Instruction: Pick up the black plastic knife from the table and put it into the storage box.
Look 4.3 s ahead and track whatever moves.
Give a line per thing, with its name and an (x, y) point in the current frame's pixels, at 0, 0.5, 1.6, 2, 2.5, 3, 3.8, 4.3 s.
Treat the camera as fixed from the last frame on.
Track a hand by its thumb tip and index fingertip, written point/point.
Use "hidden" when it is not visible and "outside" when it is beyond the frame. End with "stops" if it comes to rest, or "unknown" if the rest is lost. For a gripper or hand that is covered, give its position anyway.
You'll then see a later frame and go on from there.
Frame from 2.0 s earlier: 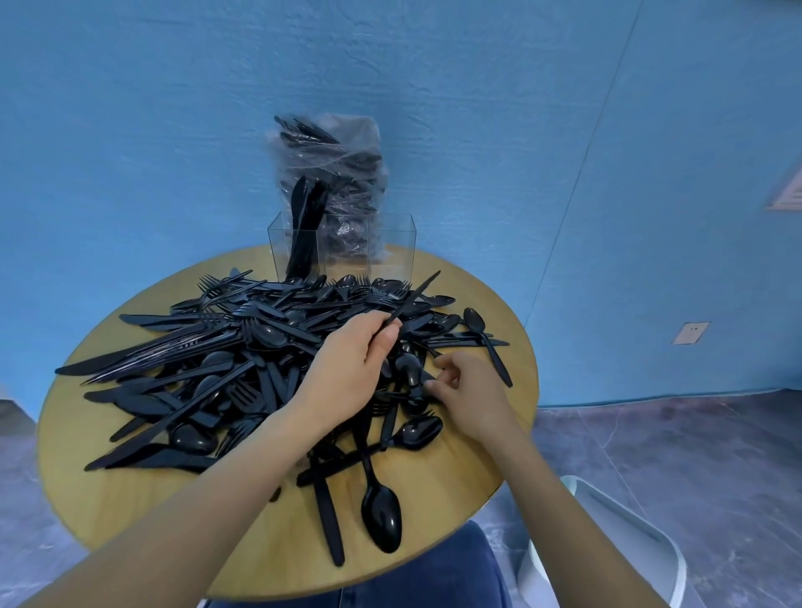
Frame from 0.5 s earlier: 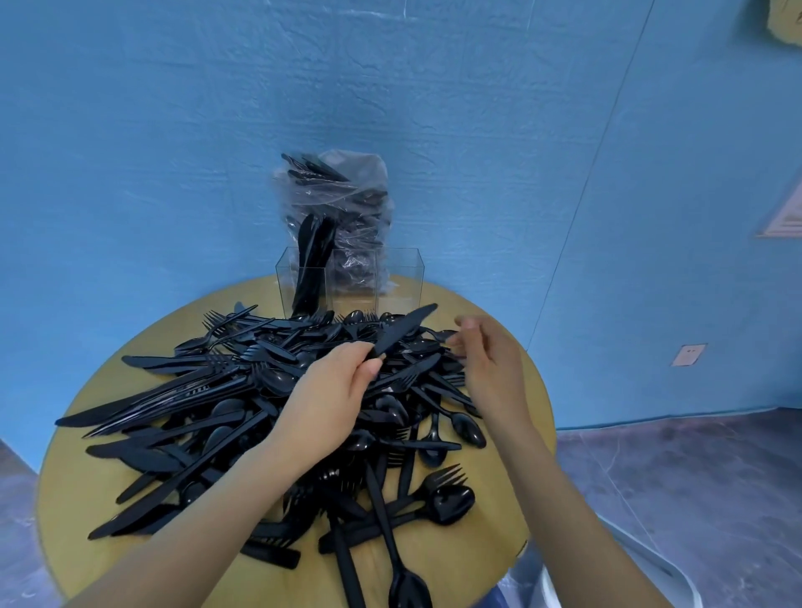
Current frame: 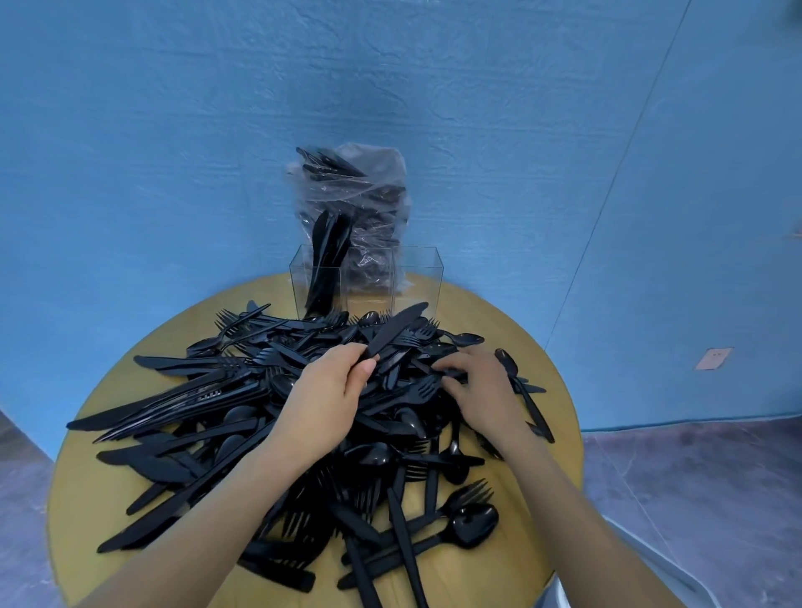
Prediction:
bunch of black plastic knives: (378, 342) (386, 333) (363, 427) (342, 447) (312, 393) (269, 349) (170, 368) (130, 377)
black plastic spoon: (411, 564) (411, 564) outside (475, 605) hidden hidden hidden hidden
left hand: (369, 353)/(374, 365) (376, 341)/(378, 339) (348, 447)/(336, 476) (322, 472)/(317, 504) (299, 415)/(303, 437) (256, 365)/(264, 376) (156, 385)/(179, 392) (116, 396)/(141, 400)
right hand: (441, 376)/(431, 361) (470, 333)/(467, 328) (390, 587)/(407, 550) (416, 535)/(404, 541) (385, 420)/(384, 414) (354, 364)/(350, 345) (369, 333)/(360, 330) (189, 399)/(195, 371)

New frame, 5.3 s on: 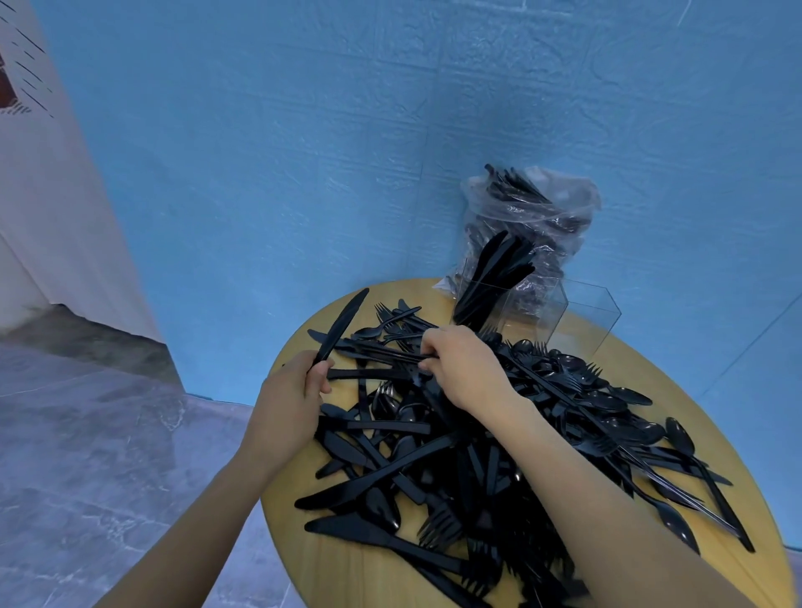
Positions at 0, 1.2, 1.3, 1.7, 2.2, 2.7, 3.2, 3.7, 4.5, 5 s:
bunch of black plastic knives: (328, 343) (533, 336) (534, 337) (546, 337) (504, 343) (513, 342) (432, 344) (293, 348) (356, 314) (361, 321)
small stack of black plastic knives: (391, 355) (584, 335) (587, 335) (579, 338) hidden hidden hidden hidden hidden hidden
black plastic knife: (366, 374) (366, 374) (366, 374) (366, 374) (366, 374) (366, 374) (366, 374) (335, 374) (387, 322) (378, 320)
left hand: (320, 355)/(333, 367) (532, 349)/(534, 372) (532, 348)/(529, 371) (541, 351)/(555, 361) (497, 359)/(519, 368) (489, 372)/(488, 331) (423, 370)/(436, 374) (289, 361)/(303, 370) (354, 328)/(369, 335) (367, 336)/(379, 348)
right hand: (417, 353)/(423, 351) (545, 358)/(549, 375) (549, 359)/(555, 380) (564, 359)/(535, 366) (507, 354)/(512, 391) (510, 305)/(514, 322) (432, 303)/(432, 324) (353, 361)/(348, 354) (387, 332)/(386, 330) (375, 346)/(368, 343)

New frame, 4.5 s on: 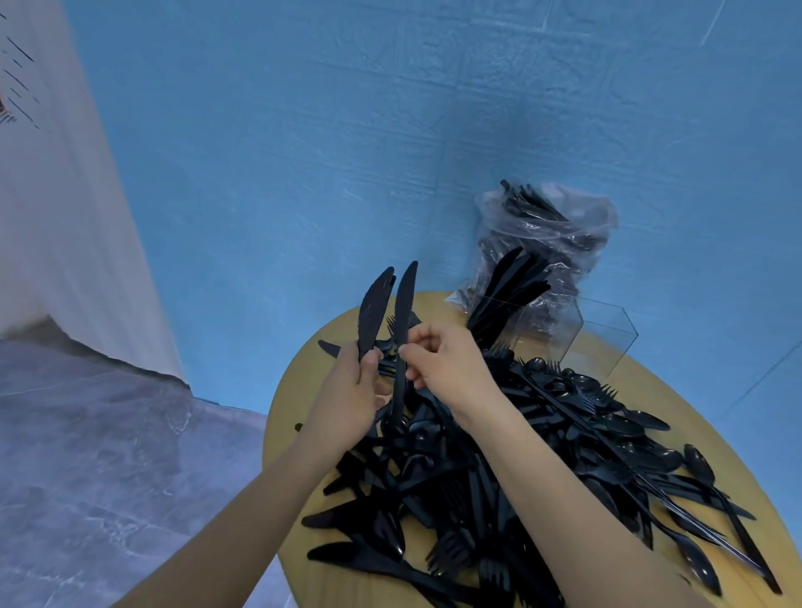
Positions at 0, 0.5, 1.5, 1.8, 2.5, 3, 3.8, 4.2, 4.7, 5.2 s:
bunch of black plastic knives: (370, 328) (374, 336) (389, 341) (381, 351) (433, 332) (539, 259) (504, 295) stops
black plastic knife: (368, 360) (368, 360) (368, 360) (368, 360) (368, 360) (368, 360) (368, 360) (368, 360) (382, 362) (392, 360)
left hand: (367, 342)/(381, 350) (380, 351)/(391, 363) (381, 358)/(396, 381) (375, 369)/(396, 382) (432, 345)/(444, 360) (511, 266)/(506, 266) (475, 308)/(491, 282) (377, 334)/(382, 320) (373, 362)/(363, 338) (375, 362)/(363, 359)
right hand: (401, 348)/(399, 345) (388, 361)/(382, 358) (389, 365)/(389, 370) (412, 295)/(424, 280) (430, 290)/(439, 305) (557, 233)/(559, 242) (521, 243)/(528, 271) (492, 311)/(485, 308) (466, 353)/(463, 338) (467, 356)/(465, 340)

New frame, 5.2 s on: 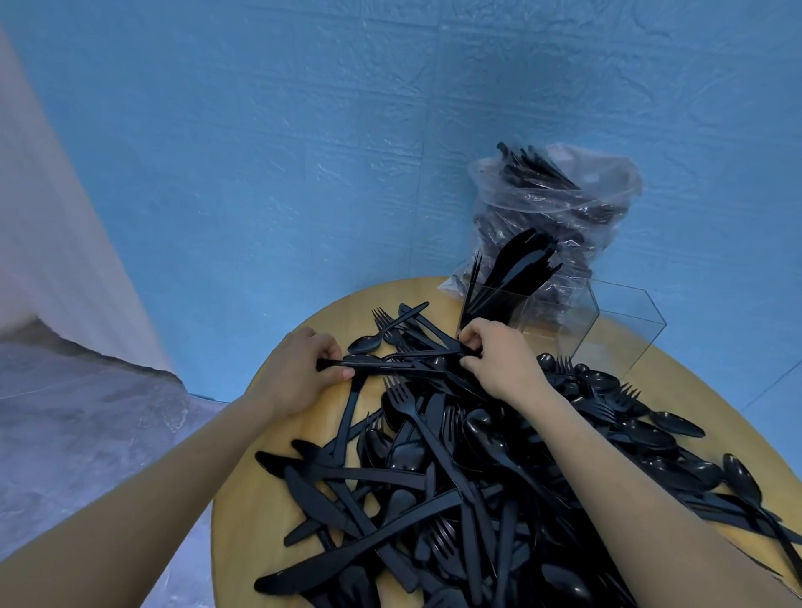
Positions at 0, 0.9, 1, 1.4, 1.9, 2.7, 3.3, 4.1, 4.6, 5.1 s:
black plastic knife: (373, 365) (461, 313) (483, 335) (487, 321) (541, 315) (542, 372) (536, 377) (544, 399) (503, 418) (335, 329)
black plastic knife: (445, 341) (569, 326) (567, 358) (549, 367) (533, 450) (541, 420) (561, 466) (556, 427) (508, 424) hidden
left hand: (354, 368)/(339, 366) (415, 319)/(429, 322) (457, 334)/(475, 335) (540, 349)/(510, 295) (536, 353)/(541, 358) (531, 380)/(584, 389) (522, 401)/(538, 378) (528, 424)/(562, 425) (493, 417)/(523, 442) (320, 344)/(350, 341)
right hand: (462, 355)/(460, 336) (574, 292)/(589, 289) (549, 309)/(555, 317) (527, 356)/(523, 349) (556, 349)/(563, 353) (567, 335)/(584, 361) (598, 336)/(594, 374) (595, 343)/(597, 339) (515, 334)/(525, 336) (449, 309)/(436, 306)

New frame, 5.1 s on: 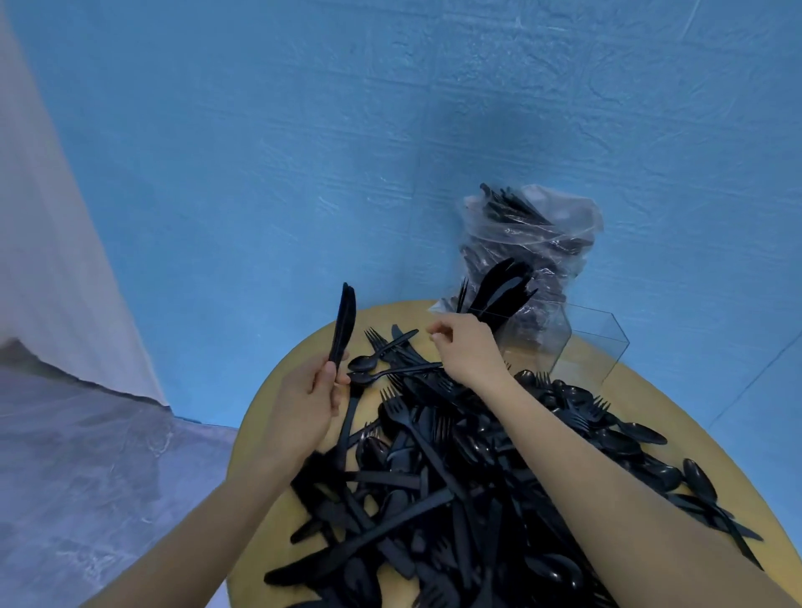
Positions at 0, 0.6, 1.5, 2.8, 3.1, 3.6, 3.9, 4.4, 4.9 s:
black plastic knife: (338, 345) (336, 339) (339, 342) (348, 345) (353, 345) (360, 326) (408, 320) (443, 374) (416, 384)
black plastic knife: (411, 349) (402, 350) (424, 330) (427, 374) (438, 368) (501, 296) (493, 289) (503, 335) (439, 386)
black plastic knife: hidden hidden hidden hidden hidden (476, 329) (446, 344) (448, 366) hidden
left hand: (324, 358)/(351, 355) (323, 354)/(346, 361) (327, 355)/(345, 368) (333, 357)/(348, 376) (335, 358)/(349, 377) (343, 340)/(362, 344) (392, 336)/(416, 338) (435, 384)/(459, 374) (413, 405)/(441, 399)
right hand: (439, 328)/(427, 326) (418, 349)/(418, 345) (420, 350)/(434, 343) (424, 402)/(433, 386) (436, 393)/(438, 384) (469, 305)/(476, 312) (448, 300)/(465, 309) (451, 336)/(465, 354) (440, 392)/(422, 417)

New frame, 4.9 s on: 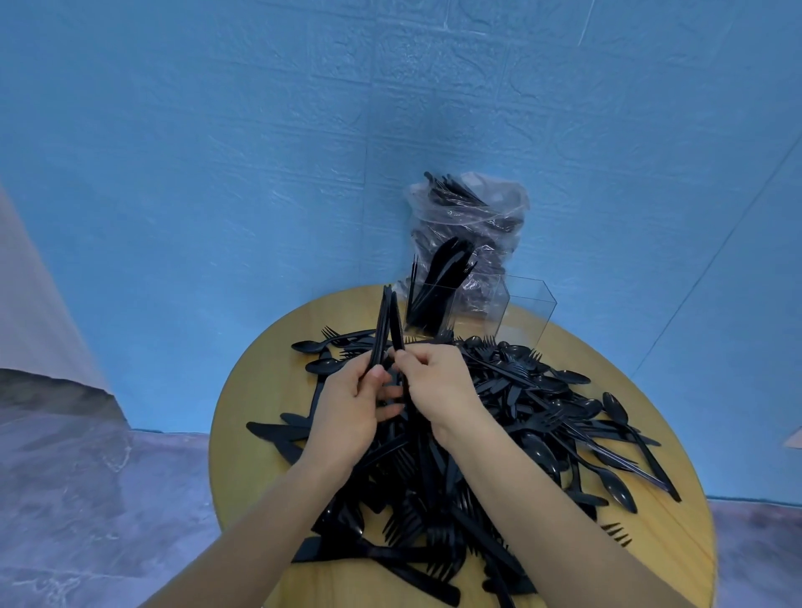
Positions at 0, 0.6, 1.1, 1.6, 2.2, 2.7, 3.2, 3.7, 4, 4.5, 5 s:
black plastic knife: (378, 345) (363, 348) (356, 335) (353, 333) (324, 338) (332, 348) (362, 341) (385, 337) (410, 328) (449, 344) (408, 373)
black plastic knife: (399, 345) (368, 345) hidden hidden hidden hidden hidden hidden hidden hidden hidden
black plastic knife: hidden hidden hidden hidden hidden hidden (429, 382) (449, 380) (462, 351) (455, 342) hidden
left hand: (377, 363)/(401, 355) (359, 362)/(381, 366) (352, 351)/(371, 353) (348, 350)/(368, 357) (319, 357)/(341, 366) (326, 370)/(348, 365) (356, 360)/(372, 355) (377, 356)/(394, 352) (400, 351)/(420, 338) (432, 371)/(459, 346) (393, 398)/(420, 407)
right hand: (400, 351)/(386, 374) (386, 354)/(366, 355) (439, 365)/(439, 357) (455, 334)/(457, 352) (414, 373)/(374, 365) (414, 369)/(403, 364) (464, 342)/(451, 338) (505, 349)/(482, 334) (503, 316)/(497, 313) (475, 287)/(485, 276) (430, 314)/(428, 303)

